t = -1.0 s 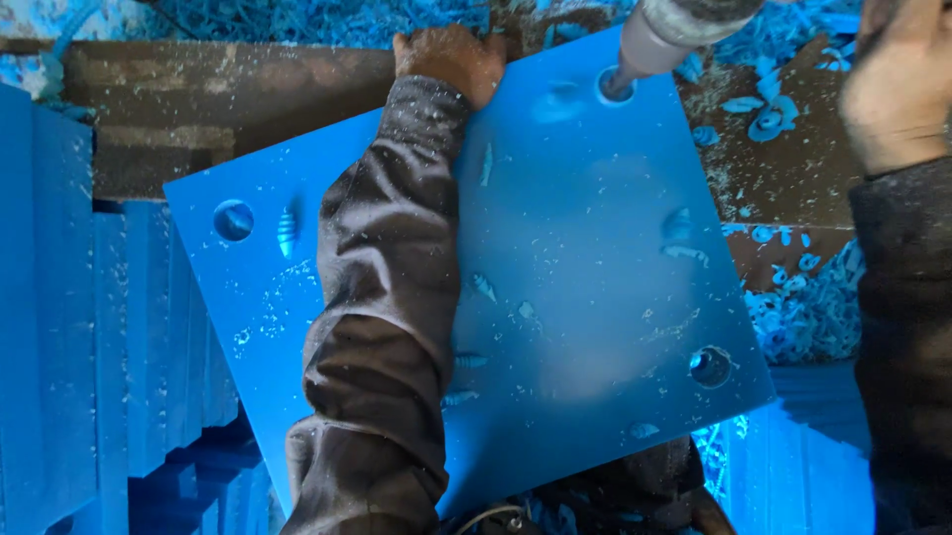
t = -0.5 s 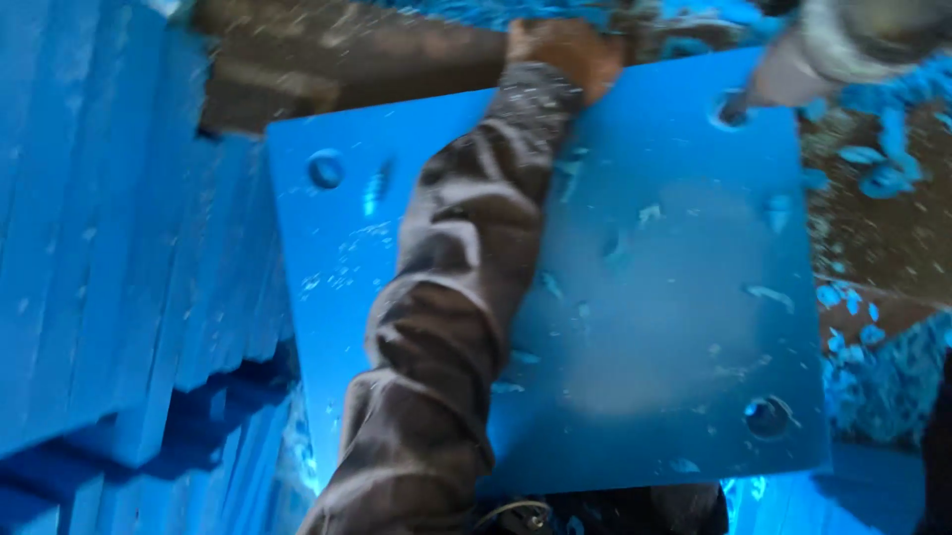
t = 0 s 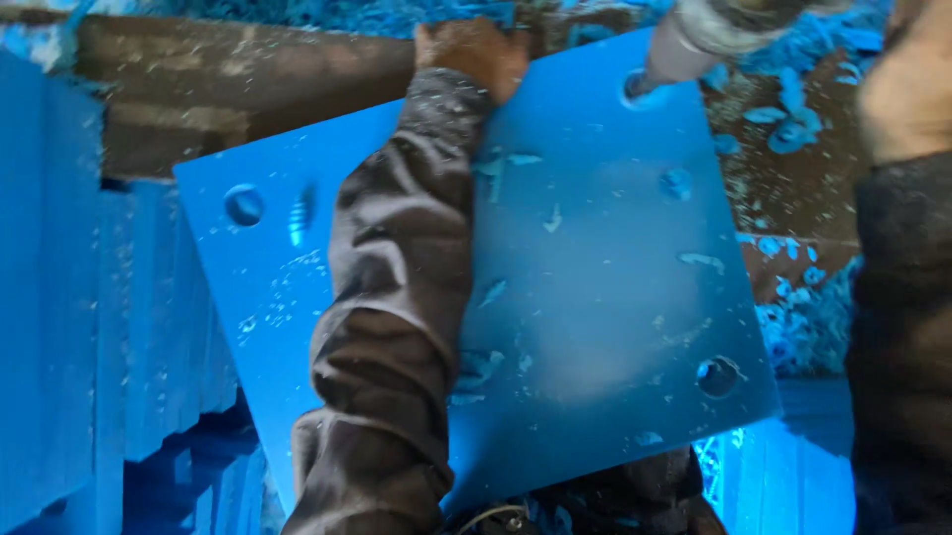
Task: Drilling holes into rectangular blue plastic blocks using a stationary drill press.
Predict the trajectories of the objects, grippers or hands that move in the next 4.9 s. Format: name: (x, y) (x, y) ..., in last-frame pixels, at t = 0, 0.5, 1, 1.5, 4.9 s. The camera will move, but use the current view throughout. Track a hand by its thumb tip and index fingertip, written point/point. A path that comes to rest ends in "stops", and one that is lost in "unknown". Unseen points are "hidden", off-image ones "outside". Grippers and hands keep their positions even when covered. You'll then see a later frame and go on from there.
blue plastic block with corner holes: (479, 290) (475, 287) (474, 288) (477, 290) (397, 401)
left hand: (524, 38)/(487, 38) (524, 26)/(487, 43) (526, 29)/(493, 45) (520, 34)/(486, 40) outside

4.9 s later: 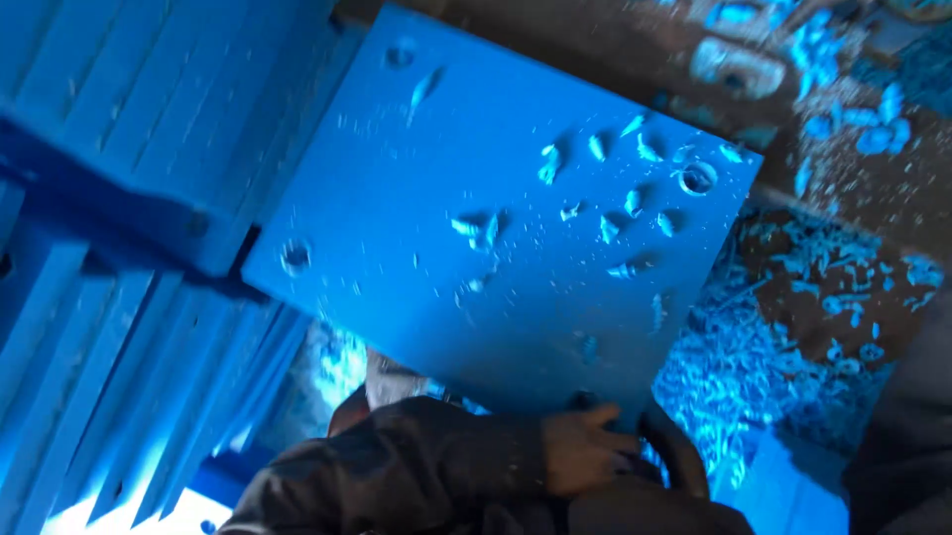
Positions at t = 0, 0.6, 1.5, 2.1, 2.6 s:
blue plastic block with corner holes: (506, 215) (495, 289) (452, 392) outside outside
left hand: (607, 485)/(613, 478) (436, 480)/(419, 474) outside outside outside

